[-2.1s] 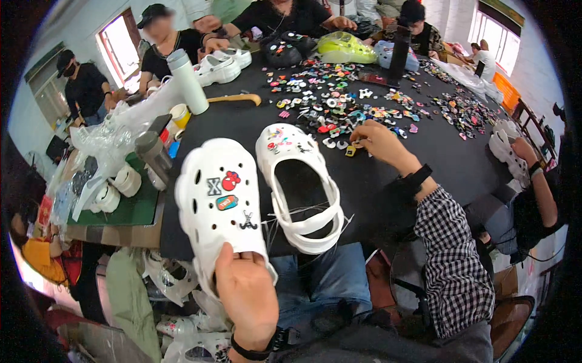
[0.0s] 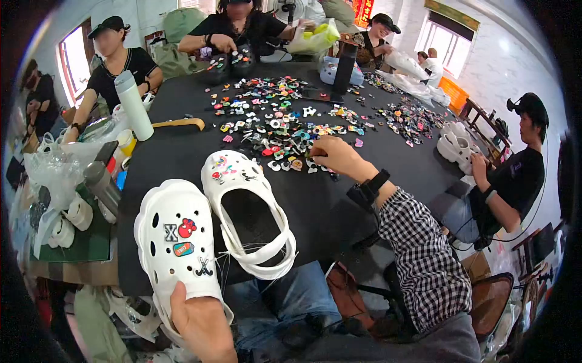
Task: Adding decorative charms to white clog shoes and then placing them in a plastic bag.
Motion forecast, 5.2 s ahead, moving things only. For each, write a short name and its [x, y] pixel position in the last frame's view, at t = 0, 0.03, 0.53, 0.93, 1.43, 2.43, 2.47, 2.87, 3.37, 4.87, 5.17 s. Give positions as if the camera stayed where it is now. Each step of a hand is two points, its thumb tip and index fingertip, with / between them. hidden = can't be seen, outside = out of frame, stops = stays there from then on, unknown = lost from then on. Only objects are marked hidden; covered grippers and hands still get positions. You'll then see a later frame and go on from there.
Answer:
white clog with X and red charms: [179, 252] [179, 254] [176, 258] [180, 251] [178, 258] [182, 265] [183, 264] [188, 264] [181, 264] [192, 268] [191, 269]
round red charm: hidden hidden hidden hidden hidden [288, 173] [284, 179] [222, 267] [189, 296] [207, 290] [196, 293]
left hand: [175, 294]/[183, 274] [175, 294]/[182, 275] [179, 293]/[185, 281] [180, 281]/[178, 257] [187, 300]/[193, 289] [195, 296]/[183, 273] [196, 295]/[185, 273] [199, 290]/[186, 268] [206, 301]/[199, 279] [216, 301]/[205, 279] [220, 301]/[213, 282]
right hand: [317, 160]/[314, 155] [317, 160]/[315, 155] [316, 155]/[320, 151] [284, 147]/[280, 146] [277, 147]/[276, 142] [293, 174]/[289, 168] [287, 184]/[283, 177] [229, 274]/[221, 259] [198, 300]/[191, 291] [216, 290]/[206, 282] [205, 291]/[194, 284]

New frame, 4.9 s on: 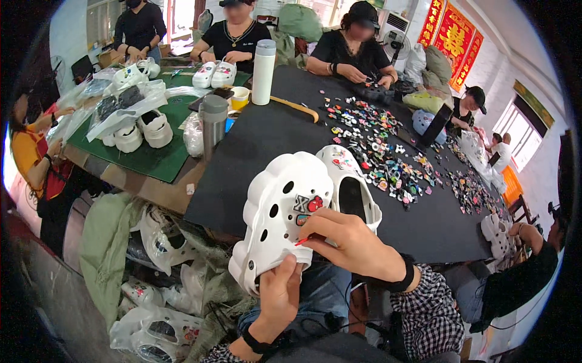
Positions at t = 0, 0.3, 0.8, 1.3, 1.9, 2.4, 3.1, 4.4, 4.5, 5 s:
white clog with X and red charms: [280, 222] [280, 222] [273, 217] [271, 216] [271, 213] [272, 230] [275, 231] [255, 208] [254, 211] [261, 207]
white clog with rainbow and cherry charms: [349, 189] [349, 189] [349, 189] [349, 189] [349, 189] [349, 189] [349, 189] [349, 189] [349, 189] [352, 201]
round red charm: [301, 241] [291, 239] hidden hidden hidden [279, 248] hidden [253, 241] [245, 236] [243, 211]
left hand: [289, 257]/[283, 237] [292, 259]/[288, 242] [282, 256]/[280, 242] [281, 256]/[285, 253] [293, 260]/[286, 246] [292, 263]/[279, 247] [293, 264]/[289, 251] [266, 261]/[275, 253] [252, 256]/[259, 237] [259, 236]/[262, 228]
right hand: [309, 244]/[305, 234] [297, 242]/[295, 232] [286, 242]/[275, 229] [292, 250]/[281, 238] [300, 253]/[287, 237] [272, 229]/[234, 210] [275, 238]/[257, 221] [297, 260]/[284, 229] [316, 265]/[306, 235] [344, 261]/[355, 229]

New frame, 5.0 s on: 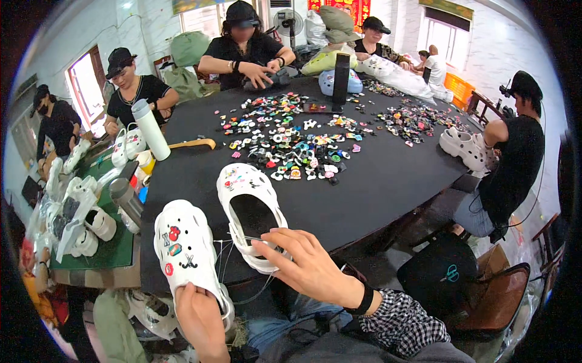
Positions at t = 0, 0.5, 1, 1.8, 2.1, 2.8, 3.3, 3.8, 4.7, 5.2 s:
white clog with X and red charms: [187, 257] [170, 252] [166, 238] [182, 237] stops
round red charm: [169, 270] [144, 267] [142, 238] [162, 217] stops
left hand: [186, 286]/[187, 278] [161, 289]/[166, 266] [157, 254]/[158, 232] [193, 265]/[182, 232] [256, 269]/[250, 231] [258, 237]/[257, 221] [250, 234]/[255, 225] [262, 246]/[268, 241] [258, 239]/[265, 234] [269, 242]/[277, 239]
right hand: [277, 273]/[256, 246] [278, 272]/[258, 249] [279, 272]/[260, 255] [284, 284]/[268, 276] [284, 286]/[270, 280] [292, 300]/[288, 300] [286, 304]/[276, 301] [275, 293]/[265, 285] [275, 259]/[265, 254] [236, 207]/[228, 202]

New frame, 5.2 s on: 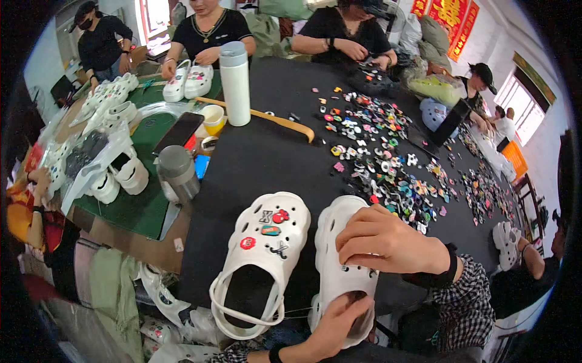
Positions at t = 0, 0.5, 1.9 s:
left hand: [360, 299]/[366, 297] [365, 294]/[361, 308] [368, 295]/[373, 283]
right hand: [353, 266]/[349, 259] [339, 264]/[338, 252] [350, 259]/[353, 243]

